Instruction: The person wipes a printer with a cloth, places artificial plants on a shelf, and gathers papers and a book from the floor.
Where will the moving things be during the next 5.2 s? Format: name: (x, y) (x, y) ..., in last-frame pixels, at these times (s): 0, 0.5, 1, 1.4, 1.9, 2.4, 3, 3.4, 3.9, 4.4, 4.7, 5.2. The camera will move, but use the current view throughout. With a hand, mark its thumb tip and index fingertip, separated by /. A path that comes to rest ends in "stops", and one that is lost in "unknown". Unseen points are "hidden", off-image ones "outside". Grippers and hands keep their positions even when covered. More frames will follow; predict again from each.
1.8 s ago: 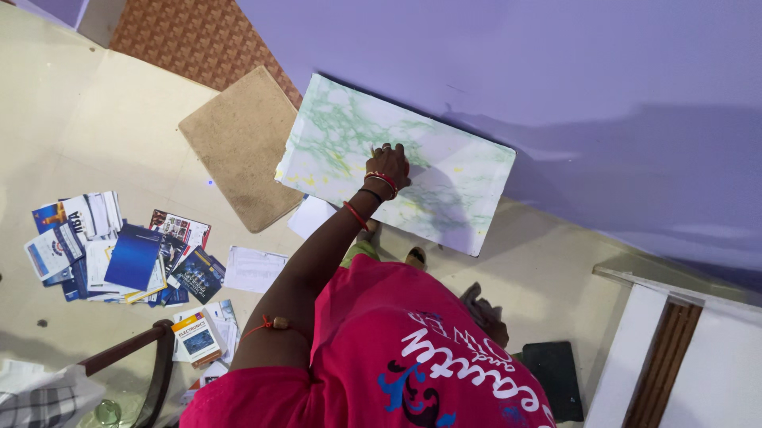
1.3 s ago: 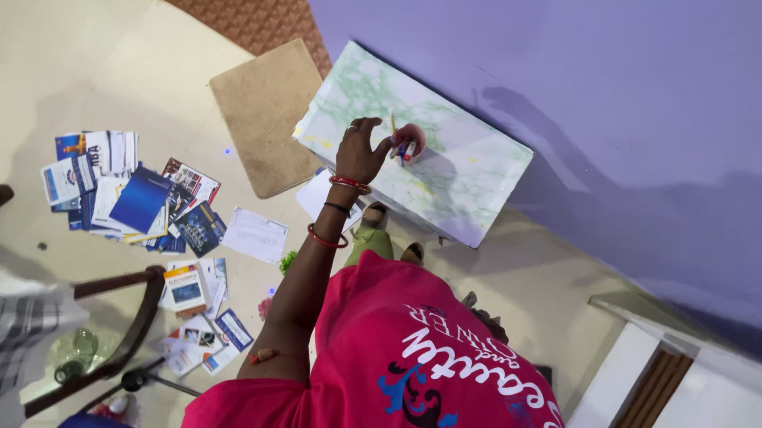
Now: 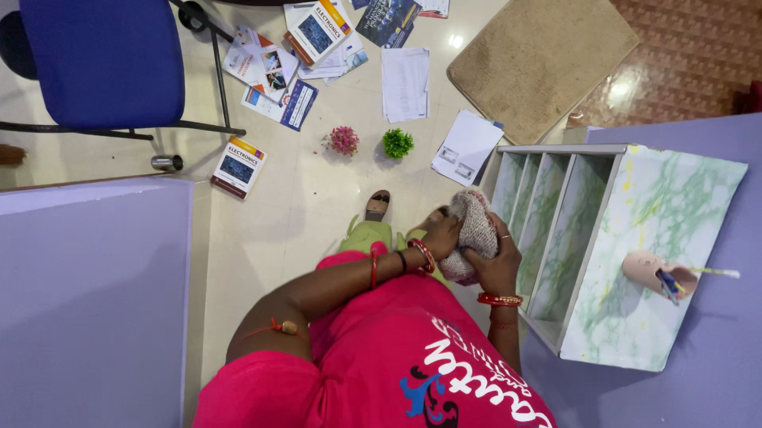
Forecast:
grey knitted cloth: (472, 232) (454, 192) (441, 188) (441, 190) (459, 192) (492, 188) (474, 189) (582, 279) (532, 311) (480, 343) (508, 353) (576, 399)
green artificial plant in white pot: (396, 144) (396, 144) (396, 144) (397, 150) (401, 156) (472, 168) (598, 272) (574, 281) (534, 332) (571, 323) (582, 310) (662, 385)
left hand: (461, 219)/(455, 231) (413, 191)/(414, 190) (397, 159)/(394, 141) (390, 152)/(396, 146) (395, 164)/(397, 155) (463, 182)/(468, 174) (559, 262)/(583, 255) (539, 259)/(564, 253) (543, 320)/(570, 330) (553, 321)/(593, 287) (551, 360)/(552, 268) (621, 423)/(665, 376)
right hand: (465, 249)/(488, 209) (451, 205)/(461, 184) (442, 199)/(453, 185) (442, 203)/(452, 188) (459, 203)/(473, 189) (490, 207)/(501, 186) (529, 248)/(520, 218) (593, 303)/(586, 261) (553, 329)/(562, 285) (532, 346)/(533, 294) (533, 352)/(562, 314) (606, 403)/(638, 381)

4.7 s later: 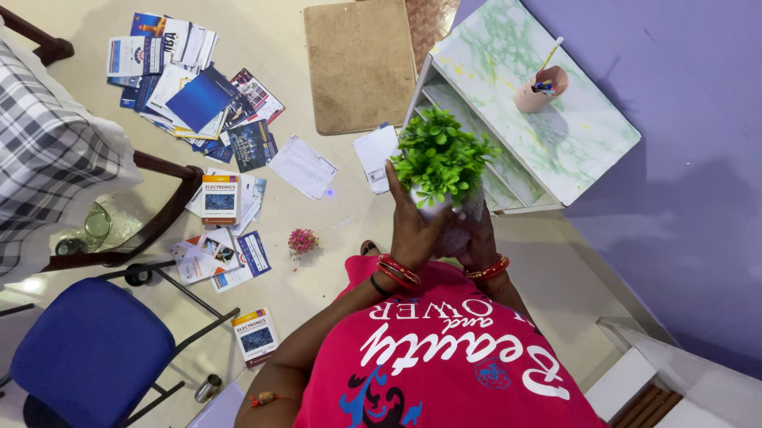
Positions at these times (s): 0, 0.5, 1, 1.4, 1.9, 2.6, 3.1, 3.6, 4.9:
grey knitted cloth: (457, 234) (535, 213) (611, 187) (577, 223) (597, 213) (603, 211) (592, 231) (604, 230) (624, 233)
green artificial plant in white pot: (442, 160) (547, 143) (625, 119) (634, 159) (654, 138) (671, 136) (685, 169) (680, 162) (687, 167)
left hand: (450, 204)/(386, 159) (533, 191)/(516, 139) (592, 163)/(567, 108) (617, 163)/(629, 131) (618, 173)/(623, 137) (634, 172)/(634, 134) (621, 174)/(640, 162) (628, 202)/(635, 157) (627, 195)/(624, 183)
right hand: (460, 215)/(462, 177) (545, 193)/(556, 160) (611, 182)/(622, 145) (620, 186)/(590, 171) (619, 189)/(631, 164) (637, 197)/(641, 172) (638, 224)/(641, 200) (630, 217)/(655, 202) (651, 225)/(662, 206)

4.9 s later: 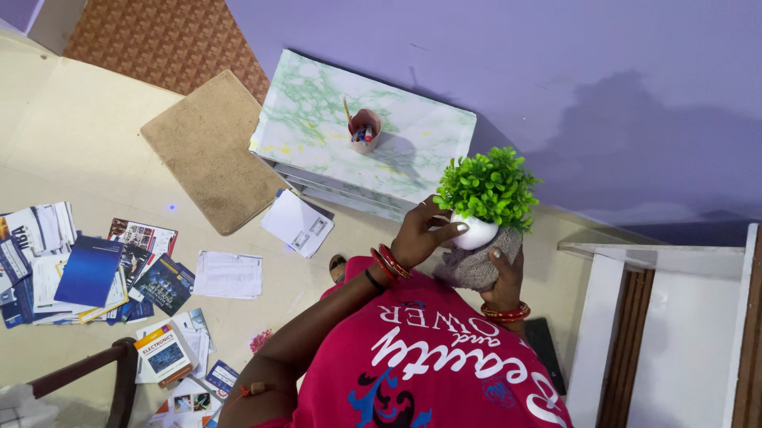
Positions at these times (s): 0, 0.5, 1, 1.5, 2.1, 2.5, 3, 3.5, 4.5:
grey knitted cloth: (480, 262) (469, 272) (495, 221) (529, 214) (511, 204) (413, 229) (250, 333) (174, 414) outside
green artificial plant in white pot: (486, 196) (498, 209) (437, 151) (439, 172) (432, 162) (432, 162) (432, 162) (432, 162) hidden
left hand: (462, 229)/(460, 210) (476, 242)/(467, 189) (430, 173)/(417, 155) (429, 190)/(420, 175) (405, 198)/(391, 180) (367, 241)/(373, 232) (243, 317)/(249, 292) (195, 389)/(181, 381) outside
right hand: (493, 249)/(500, 216) (495, 245)/(490, 215) (510, 220)/(506, 198) (550, 208)/(542, 193) (529, 196)/(519, 175) (427, 229)/(415, 199) (265, 380)/(220, 349) outside/(130, 417) outside

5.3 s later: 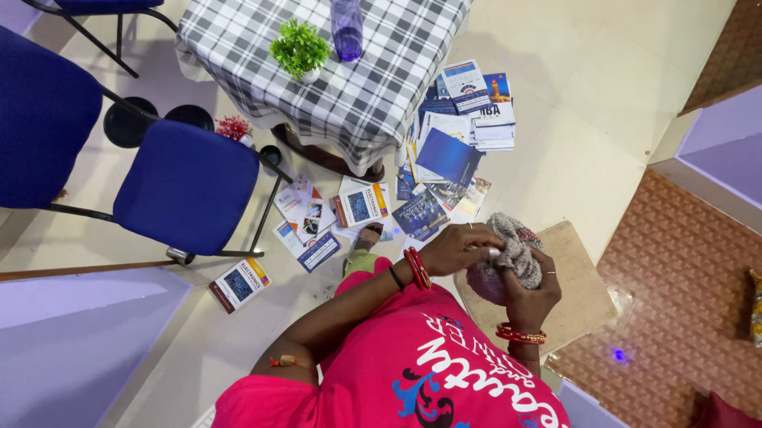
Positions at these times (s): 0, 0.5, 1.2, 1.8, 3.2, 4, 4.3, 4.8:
grey knitted cloth: (505, 256) (458, 171) (438, 135) (422, 134) outside outside outside outside
green artificial plant in white pot: (300, 51) (300, 51) (304, 47) (379, 77) outside outside outside outside
left hand: (496, 257)/(501, 246) (341, 112)/(341, 108) (325, 69)/(292, 56) (382, 108)/(375, 96) (545, 388)/(535, 392) outside outside outside
right hand: (505, 263)/(526, 246) (479, 179)/(494, 160) (451, 143)/(468, 125) (431, 145)/(450, 127) outside outside outside outside

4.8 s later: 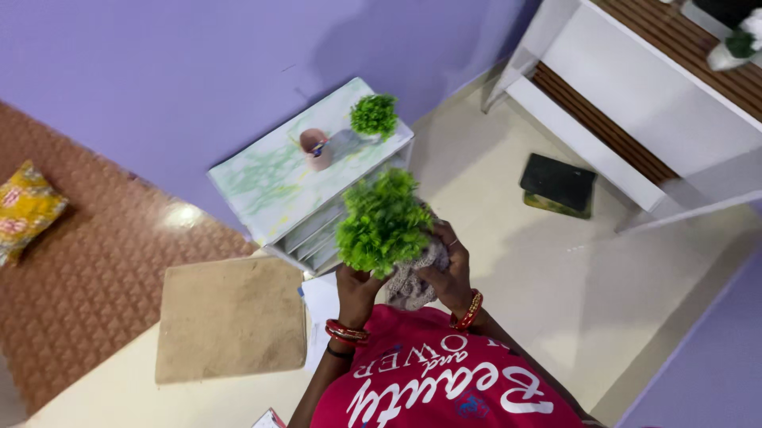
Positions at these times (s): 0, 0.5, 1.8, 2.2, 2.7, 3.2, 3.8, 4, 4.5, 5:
grey knitted cloth: (417, 276) (491, 245) (506, 181) (514, 186) (483, 172) (422, 221) (338, 204) (337, 205) (350, 208) (364, 220)
green artificial plant in white pot: (383, 224) (504, 158) (569, 20) (555, 42) (478, 47) (370, 118) (231, 189) (235, 194) (248, 198) (252, 197)
left hand: (383, 268)/(376, 249) (430, 243)/(432, 235) (492, 162)/(495, 148) (495, 185)/(482, 163) (473, 171)/(448, 150) (390, 184)/(370, 165) (287, 223)/(261, 218) (279, 220)/(258, 217) (282, 222)/(266, 217) (283, 228)/(273, 221)
right hand: (418, 266)/(421, 226) (491, 244)/(503, 215) (529, 166)/(526, 154) (529, 161)/(521, 146) (482, 152)/(469, 134) (416, 167)/(399, 168) (338, 182)/(327, 178) (341, 182)/(329, 179) (357, 186)/(347, 182) (371, 198)/(366, 192)

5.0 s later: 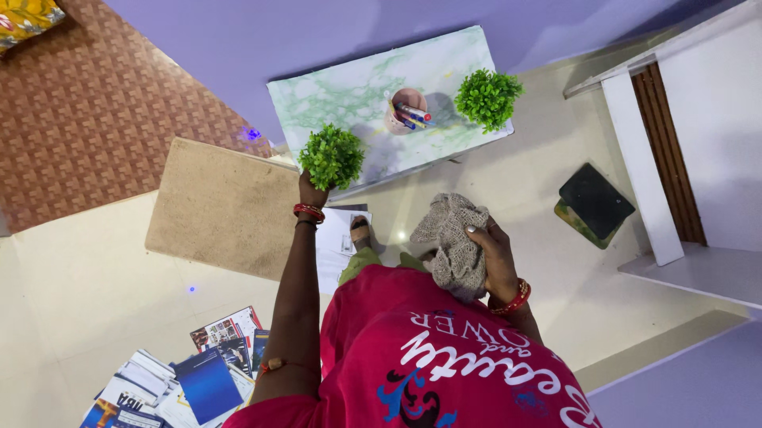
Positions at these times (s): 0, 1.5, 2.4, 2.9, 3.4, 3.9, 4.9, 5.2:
grey knitted cloth: (452, 244) (616, 291) (741, 171) outside outside outside outside outside
green artificial plant in white pot: (332, 157) (499, 195) hidden hidden hidden hidden hidden hidden
left hand: (336, 176)/(327, 164) (577, 274)/(577, 272) (750, 171)/(746, 171) outside outside outside outside outside
right hand: (472, 227)/(465, 210) (664, 322)/(686, 300) outside outside outside outside outside outside

